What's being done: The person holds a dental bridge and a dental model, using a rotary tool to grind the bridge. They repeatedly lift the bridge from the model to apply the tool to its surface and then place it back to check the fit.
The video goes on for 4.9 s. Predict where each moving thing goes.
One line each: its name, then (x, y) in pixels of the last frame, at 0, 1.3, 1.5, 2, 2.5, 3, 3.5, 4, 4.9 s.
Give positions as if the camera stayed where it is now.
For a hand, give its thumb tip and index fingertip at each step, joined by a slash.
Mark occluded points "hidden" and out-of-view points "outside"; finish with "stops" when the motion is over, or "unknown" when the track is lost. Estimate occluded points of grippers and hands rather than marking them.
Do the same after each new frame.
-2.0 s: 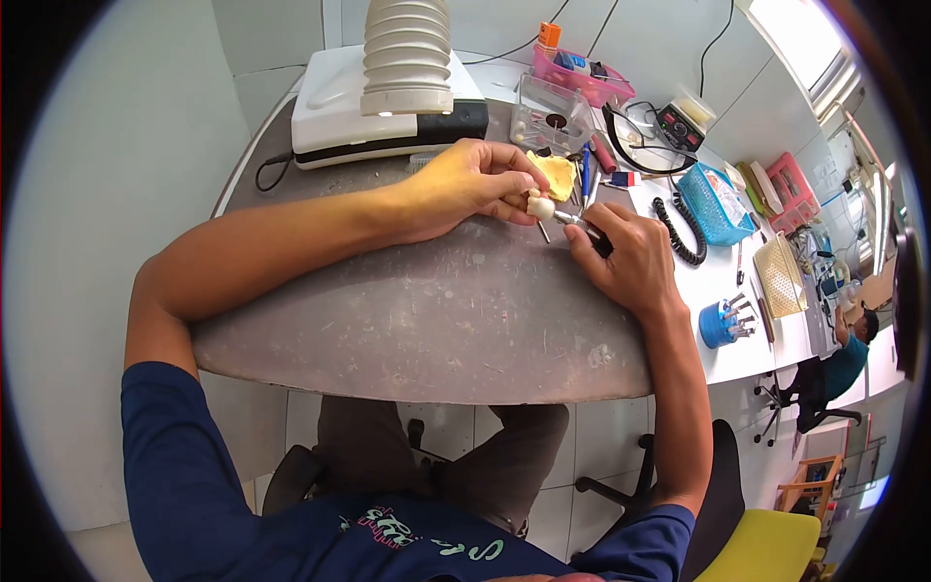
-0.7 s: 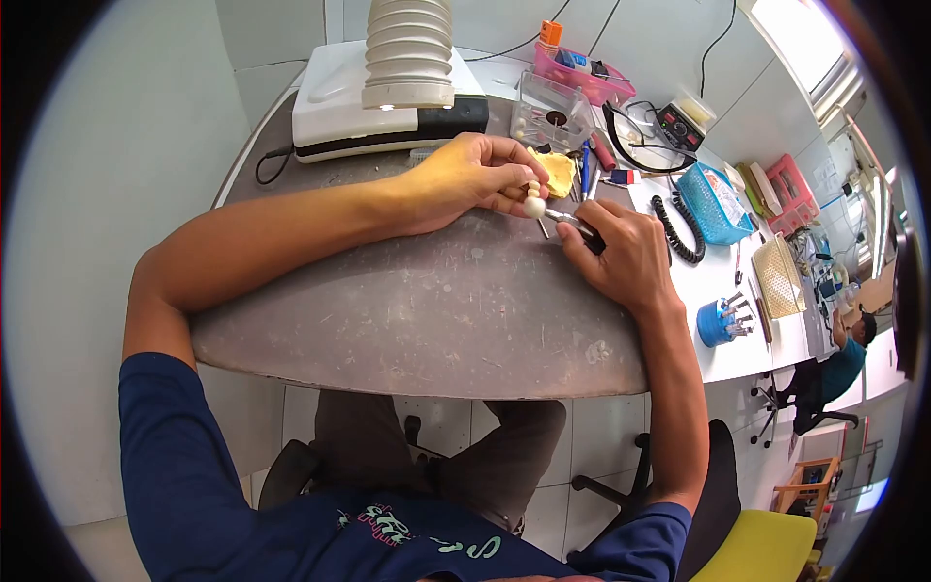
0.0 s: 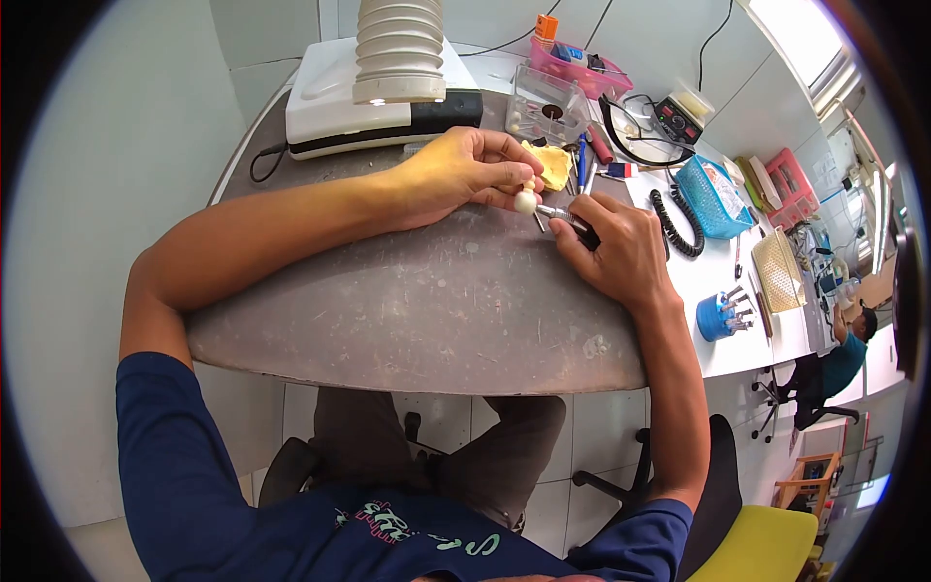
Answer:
right hand: (556, 222)/(578, 215) (553, 221)/(581, 217) (556, 221)/(580, 217) (560, 218)/(584, 214) (558, 214)/(583, 210) (561, 212)/(584, 209) (566, 207)/(587, 202) (571, 211)/(594, 212) (564, 203)/(586, 206)

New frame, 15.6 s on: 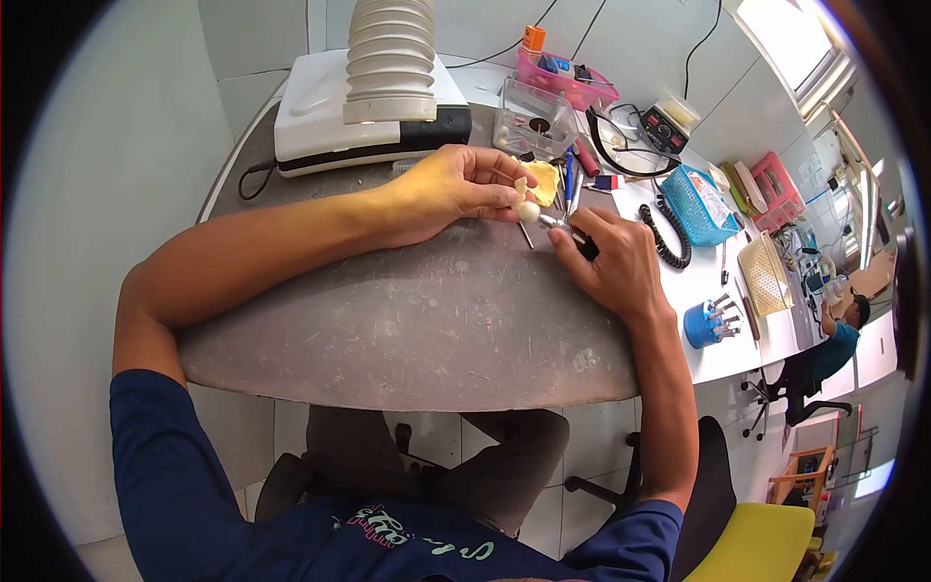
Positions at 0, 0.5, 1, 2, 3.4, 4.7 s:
left hand: (524, 194)/(534, 184) (527, 183)/(539, 184) (527, 187)/(540, 186) (529, 204)/(540, 192) (530, 217)/(538, 196) (530, 218)/(540, 194)

